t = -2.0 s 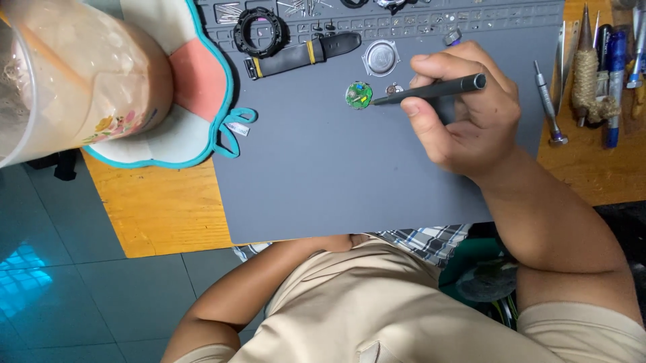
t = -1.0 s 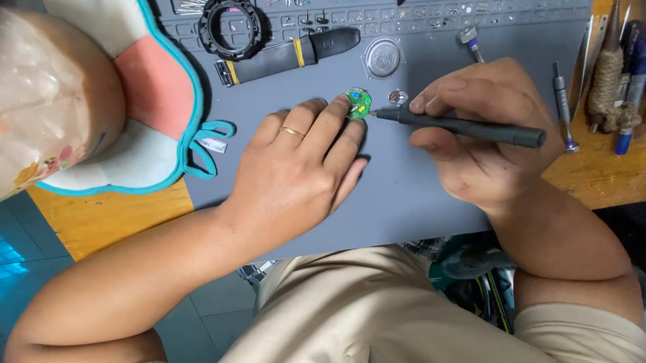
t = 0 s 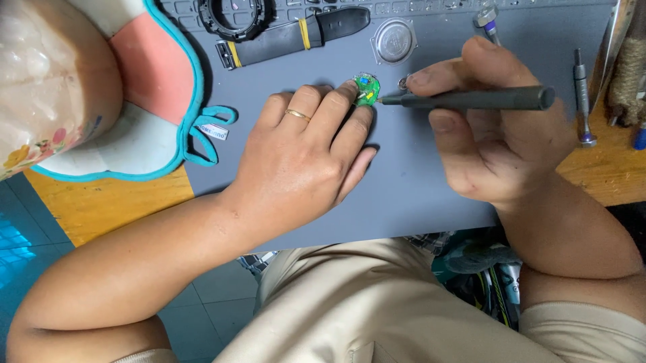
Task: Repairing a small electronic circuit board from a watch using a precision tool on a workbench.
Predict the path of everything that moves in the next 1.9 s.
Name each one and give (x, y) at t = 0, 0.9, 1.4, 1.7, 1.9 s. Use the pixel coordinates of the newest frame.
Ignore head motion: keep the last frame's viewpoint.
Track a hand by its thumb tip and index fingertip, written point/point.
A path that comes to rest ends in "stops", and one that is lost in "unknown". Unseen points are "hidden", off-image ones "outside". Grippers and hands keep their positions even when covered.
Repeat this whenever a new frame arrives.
black pen-shaped precision tool: (464, 100) (486, 63) (488, 54) (475, 46) (474, 44)
right hand: (438, 118)/(471, 54) (449, 88)/(511, 9) (451, 82)/(500, 26) (462, 56)/(492, 27) (466, 50)/(499, 15)

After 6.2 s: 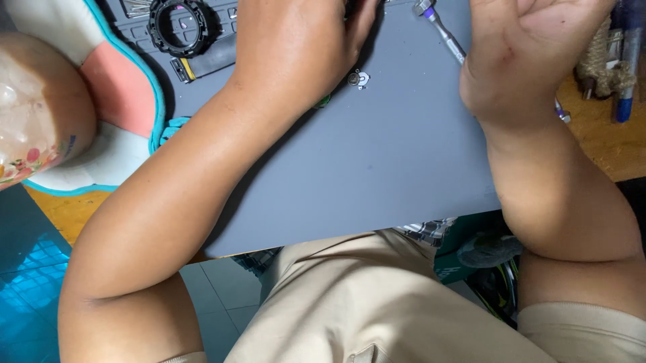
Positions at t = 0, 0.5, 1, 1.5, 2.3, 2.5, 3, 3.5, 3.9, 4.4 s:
black pen-shaped precision tool: hidden hidden hidden hidden (404, 44) (402, 47) (381, 82) (395, 67) (393, 38) (389, 41)
round green watch circuit board: (322, 100) (322, 100) (322, 100) (322, 100) (335, 93) (332, 97) stops

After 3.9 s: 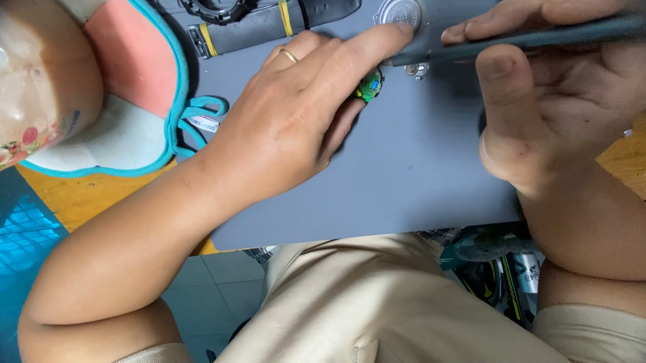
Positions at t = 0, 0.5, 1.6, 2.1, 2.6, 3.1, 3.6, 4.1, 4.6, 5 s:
black pen-shaped precision tool: (525, 42) (511, 45) (519, 86) (510, 89) (492, 109) (507, 87) (514, 74) (508, 81) (509, 75) (508, 75)
round green watch circuit board: (369, 85) (368, 89) (373, 105) (373, 104) (374, 104) (374, 101) hidden hidden hidden hidden
left hand: (357, 94)/(398, 37) (341, 102)/(402, 61) (352, 97)/(394, 73) (354, 88)/(387, 78) (356, 91)/(383, 79) (355, 88)/(382, 85) (354, 89)/(377, 92) (359, 92)/(376, 92) (361, 90)/(369, 95) (358, 91)/(366, 99)
right hand: (496, 48)/(532, 22) (465, 46)/(471, 40) (475, 99)/(539, 49) (459, 96)/(513, 59) (434, 110)/(495, 74) (451, 98)/(512, 31) (461, 90)/(487, 36) (449, 99)/(510, 27) (457, 88)/(451, 59) (449, 93)/(464, 48)

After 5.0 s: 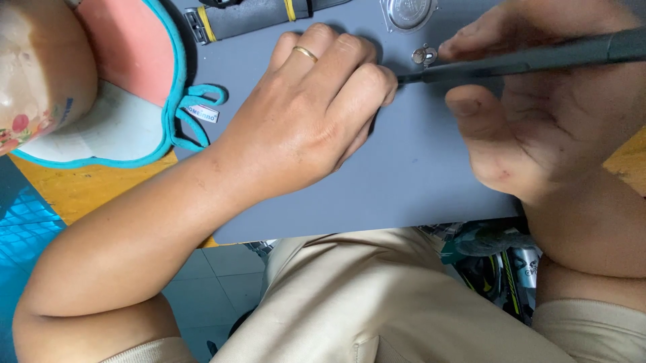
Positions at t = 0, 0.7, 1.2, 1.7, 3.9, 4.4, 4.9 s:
black pen-shaped precision tool: (525, 61) (526, 58) (526, 43) (543, 38) hidden hidden hidden
round green watch circuit board: hidden (375, 82) (377, 79) (380, 91) outside outside hidden
left hand: (364, 79)/(372, 87) (366, 88)/(383, 88) (370, 87)/(390, 84) (371, 88)/(392, 71) outside outside outside
right hand: (460, 80)/(478, 33) (457, 77)/(472, 43) (455, 69)/(462, 46) (511, 51)/(538, 0) unknown

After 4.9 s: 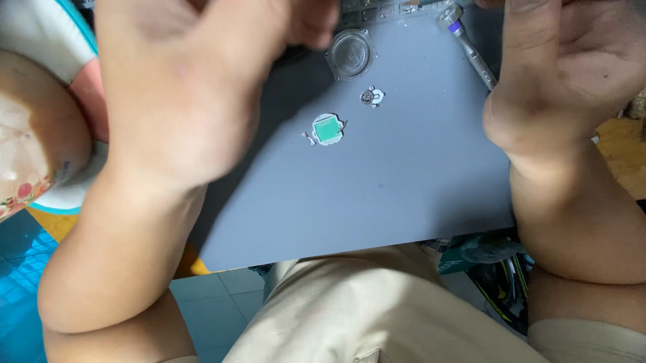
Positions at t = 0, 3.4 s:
left hand: (313, 23)/(292, 25) (292, 212)/(327, 180)

